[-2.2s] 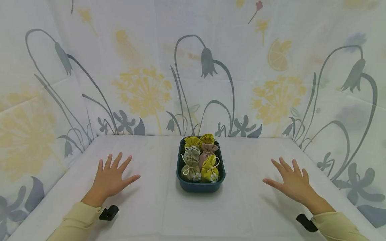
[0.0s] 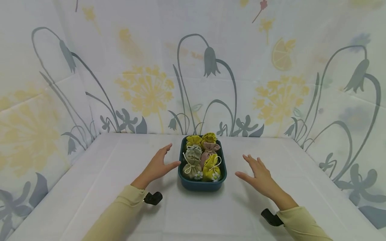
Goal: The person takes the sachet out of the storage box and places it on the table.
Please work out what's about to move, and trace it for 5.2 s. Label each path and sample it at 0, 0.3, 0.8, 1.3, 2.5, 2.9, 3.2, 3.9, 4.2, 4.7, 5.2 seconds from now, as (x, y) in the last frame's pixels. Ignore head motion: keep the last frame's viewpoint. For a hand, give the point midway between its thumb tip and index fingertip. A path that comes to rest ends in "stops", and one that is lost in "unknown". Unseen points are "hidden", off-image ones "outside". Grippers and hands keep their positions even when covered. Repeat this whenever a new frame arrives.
yellow sachet with white drawstring: (212, 169) (212, 169) (212, 169) (212, 169) (212, 172) (212, 173) (211, 172) (213, 165) (213, 159) (221, 154) (233, 149)
left hand: (178, 152) (184, 154) stops

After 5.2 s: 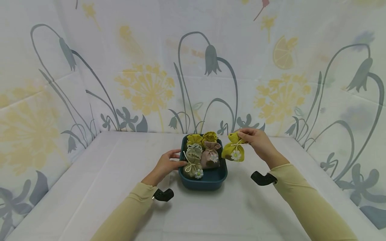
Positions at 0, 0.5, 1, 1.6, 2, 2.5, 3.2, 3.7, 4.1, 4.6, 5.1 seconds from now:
right hand: (238, 133) (242, 132) (242, 133) (245, 138) (248, 138) (252, 142) (245, 146) (237, 143) (229, 140) (221, 139) (217, 140)

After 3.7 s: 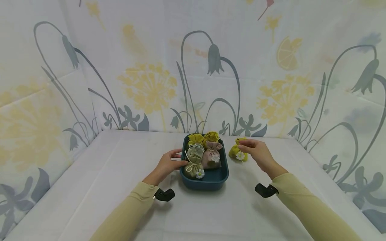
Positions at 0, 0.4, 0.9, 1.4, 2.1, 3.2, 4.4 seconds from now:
pink sachet: (212, 156) (212, 156) (212, 156) (212, 156) (211, 157) (213, 154) (231, 158)
right hand: (239, 144) (231, 141) (223, 139) (218, 141) (216, 147) (219, 145) (241, 147)

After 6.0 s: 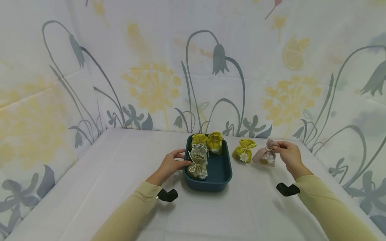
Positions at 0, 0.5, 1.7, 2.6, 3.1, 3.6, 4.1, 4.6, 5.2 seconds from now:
right hand: (274, 144) (270, 144) (273, 146) (263, 149) (255, 149) (246, 147) (240, 142) (232, 137) (226, 134)

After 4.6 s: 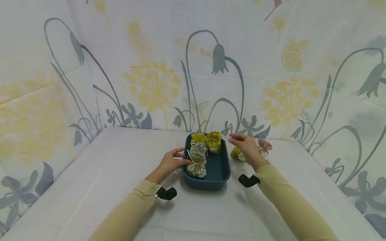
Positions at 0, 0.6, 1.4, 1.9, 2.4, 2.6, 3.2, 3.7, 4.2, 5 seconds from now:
yellow sachet with white flower: (213, 141) (213, 141) (213, 141) (213, 142) (215, 144) (215, 144) (217, 146) (227, 149) (242, 152) (260, 162)
right hand: (231, 137) (225, 133) (219, 135) (219, 134) (222, 133) (223, 133) (226, 134) (237, 137) (253, 141) (270, 150)

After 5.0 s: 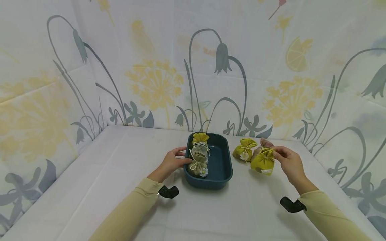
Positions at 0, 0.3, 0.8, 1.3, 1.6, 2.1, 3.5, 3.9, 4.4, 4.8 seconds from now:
right hand: (273, 150) (275, 151) (275, 151) (276, 149) (273, 149) (262, 148) (227, 144) (215, 146) (204, 154) (200, 156)

